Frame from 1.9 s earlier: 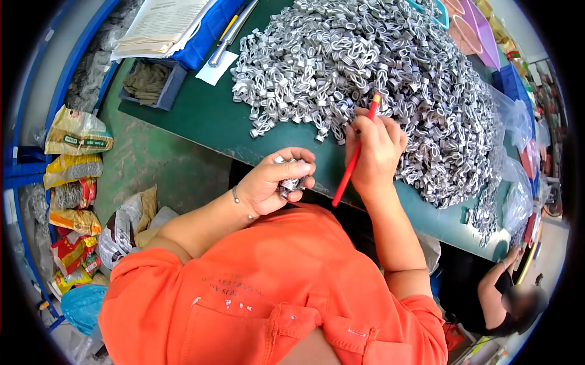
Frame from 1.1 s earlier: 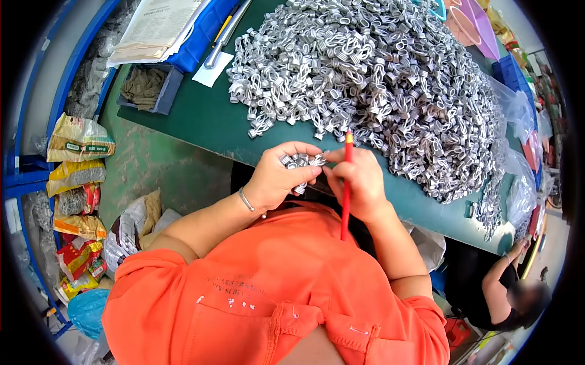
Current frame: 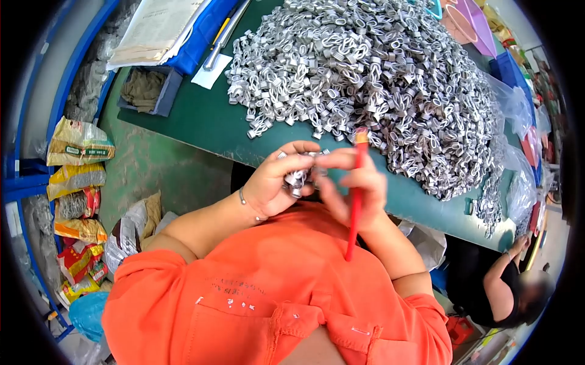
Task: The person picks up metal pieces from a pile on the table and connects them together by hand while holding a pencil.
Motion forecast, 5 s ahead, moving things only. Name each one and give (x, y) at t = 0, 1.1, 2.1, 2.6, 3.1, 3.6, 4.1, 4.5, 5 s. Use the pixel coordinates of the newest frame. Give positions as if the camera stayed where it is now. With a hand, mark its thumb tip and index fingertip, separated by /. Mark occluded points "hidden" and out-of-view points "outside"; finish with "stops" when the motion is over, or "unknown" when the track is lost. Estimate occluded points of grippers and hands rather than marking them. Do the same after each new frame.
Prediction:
red pencil: (356, 194) (439, 267) (368, 200) (370, 197) (348, 203) (360, 170) (372, 185) (372, 188) (372, 201)
bunch of silver metal pieces: hidden (351, 136) (330, 169) (328, 179) (299, 177) (291, 157) (291, 161) (294, 166) (294, 160)
silver looped metal piece: hidden hidden hidden hidden hidden (321, 145) (324, 161) (326, 168) (327, 166)
left hand: (305, 154)/(318, 147) (332, 131)/(348, 126) (317, 179)/(319, 160) (315, 186)/(318, 170) (308, 155)/(323, 161) (310, 160)/(315, 150) (316, 170)/(313, 155) (315, 178)/(316, 160) (311, 166)/(316, 156)
right hand: (316, 183)/(340, 179) (446, 247)/(448, 248) (342, 175)/(351, 173) (337, 185)/(349, 175) (318, 186)/(322, 186) (334, 143)/(340, 143) (345, 160)/(353, 155) (346, 165)/(354, 159) (334, 183)/(364, 177)

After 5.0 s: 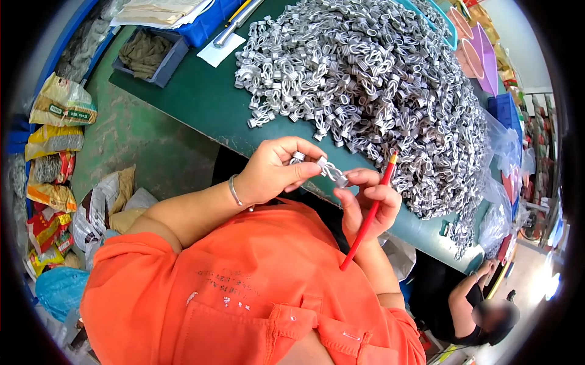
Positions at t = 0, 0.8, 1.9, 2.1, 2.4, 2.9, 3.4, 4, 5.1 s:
red pencil: (371, 213) (335, 182) (354, 205) (364, 211) (358, 192) (360, 194) (357, 208) (344, 162) (364, 211)
bunch of silver metal pieces: (297, 159) (277, 155) (288, 168) (288, 166) (278, 162) (281, 157) (288, 165) (282, 156) (288, 160)
silver looped metal piece: hidden (319, 149) (321, 172) (325, 174) hidden hidden hidden hidden hidden
silver looped metal piece: hidden (322, 137) (322, 137) (322, 137) (322, 137) (319, 155) (319, 174) hidden hidden
left hand: (314, 169)/(320, 159) (298, 161)/(296, 150) (312, 182)/(316, 169) (309, 177)/(314, 165) (283, 141)/(293, 135) (302, 163)/(304, 146) (307, 176)/(313, 162) (296, 156)/(296, 147) (307, 169)/(314, 158)
right hand: (335, 190)/(368, 189) (324, 157)/(330, 157) (323, 182)/(343, 179) (327, 187)/(364, 187) (343, 161)/(354, 163) (339, 162)/(352, 161) (327, 187)/(352, 189) (348, 148)/(348, 139) (333, 190)/(363, 186)

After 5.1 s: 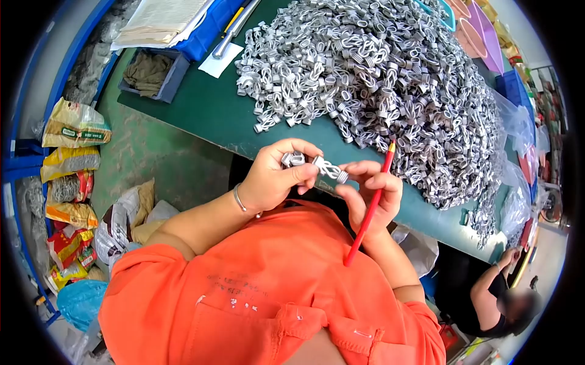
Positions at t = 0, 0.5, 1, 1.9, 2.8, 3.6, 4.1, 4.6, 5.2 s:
red pencil: (373, 205) (353, 161) (360, 189) (374, 202) (378, 203) (376, 198) (387, 205) (394, 214) (407, 170)
bunch of silver metal pieces: (292, 161) (280, 159) (297, 161) (295, 168) (303, 165) (302, 161) (312, 169) (312, 167) (305, 157)
silver looped metal piece: hidden hidden (401, 194) (401, 194) (341, 170) hidden hidden hidden hidden
silver looped metal piece: hidden hidden hidden hidden hidden (365, 159) (346, 180) (352, 179) hidden
left hand: (312, 167)/(318, 157) (296, 155)/(300, 151) (319, 167)/(319, 156) (319, 179)/(320, 166) (326, 170)/(325, 165) (323, 166)/(325, 160) (336, 183)/(339, 169) (335, 182)/(341, 168) (326, 164)/(326, 153)
right hand: (341, 186)/(370, 180) (355, 145)/(357, 139) (340, 167)/(355, 171) (339, 185)/(365, 183) (367, 183)/(373, 184) (367, 174)/(377, 178) (362, 182)/(373, 181) (358, 192)/(387, 194) (400, 135)/(412, 141)

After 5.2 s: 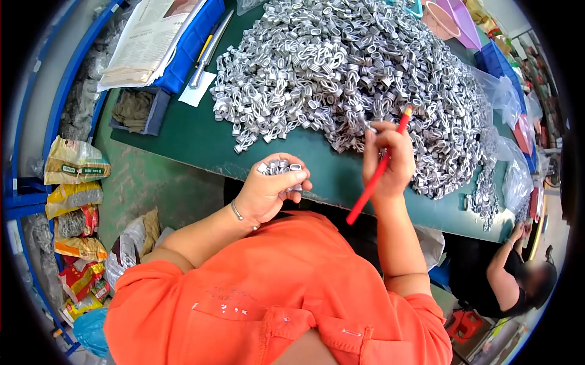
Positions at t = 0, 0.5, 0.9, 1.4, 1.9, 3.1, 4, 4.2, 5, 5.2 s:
red pencil: (381, 166) (374, 195) (368, 195) (368, 193) (363, 201) (346, 205) (366, 217) (308, 205) (444, 266) (454, 249)
bunch of silver metal pieces: (280, 170) (287, 176) (287, 173) (286, 173) (286, 172) (288, 185) (299, 184) (292, 191) hidden hidden
silver looped metal piece: (369, 128) (327, 176) (326, 180) (325, 179) (308, 171) (315, 177) (329, 187) hidden hidden hidden
left hand: (300, 174)/(300, 163) (313, 182)/(313, 169) (313, 179)/(313, 168) (311, 177)/(311, 170) (298, 174)/(292, 167) (301, 180)/(299, 173) (295, 162)/(318, 167) (268, 142)/(320, 156) (367, 165)/(382, 172) (377, 180)/(387, 179)
right hand: (369, 132)/(380, 136) (346, 173)/(356, 170) (339, 177)/(347, 175) (339, 174)/(346, 174) (342, 174)/(338, 162) (332, 175)/(331, 168) (329, 194)/(345, 191) (288, 203)/(288, 182) (448, 243)/(453, 245) (461, 221)/(465, 222)

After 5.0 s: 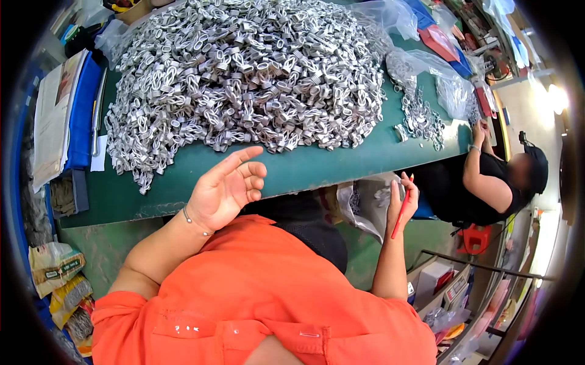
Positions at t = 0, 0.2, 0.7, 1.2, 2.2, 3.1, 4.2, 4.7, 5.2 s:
red pencil: (402, 206) (396, 187) (368, 157) (372, 188) (350, 191) (360, 190) (355, 167) (308, 186) (289, 182)
bunch of silver metal pieces: hidden hidden hidden (336, 160) (301, 182) (274, 166) (262, 161) (227, 166) (201, 183)
silver looped metal piece: hidden hidden hidden hidden hidden hidden hidden (257, 164) (231, 176)
left hand: (233, 154)/(259, 151) (250, 162)/(267, 155) (292, 170)/(302, 164) (325, 163)/(321, 149) (302, 170)/(310, 175) (302, 170)/(303, 163) (290, 161)/(297, 161) (254, 166)/(254, 156) (228, 185)/(222, 170)
right hand: (395, 182)/(402, 181) (391, 155)/(394, 154) (358, 127)/(359, 125) (353, 157)/(360, 158) (331, 161)/(343, 165) (334, 169)/(340, 167) (347, 138)/(356, 138) (272, 169)/(285, 157) (251, 166)/(258, 157)

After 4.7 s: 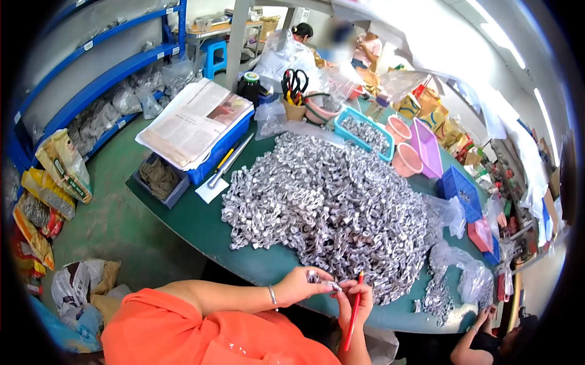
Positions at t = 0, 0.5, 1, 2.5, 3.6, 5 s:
red pencil: (355, 311) (346, 304) (344, 310) (332, 313) (334, 313) (339, 309)
bunch of silver metal pieces: (313, 276) (292, 276) (292, 279) (292, 286) (279, 283) (280, 284)
silver looped metal piece: (333, 286) (314, 283) (322, 286) hidden hidden hidden
left hand: (331, 286)/(331, 280) (308, 287)/(310, 277) (310, 289)/(312, 281) (308, 298)/(311, 289) (297, 294)/(295, 286) (297, 295)/(294, 287)
right hand: (339, 293)/(351, 290) (330, 285)/(336, 282) (325, 294)/(345, 291) (314, 300)/(326, 296) (311, 298)/(327, 297) (329, 289)/(329, 283)

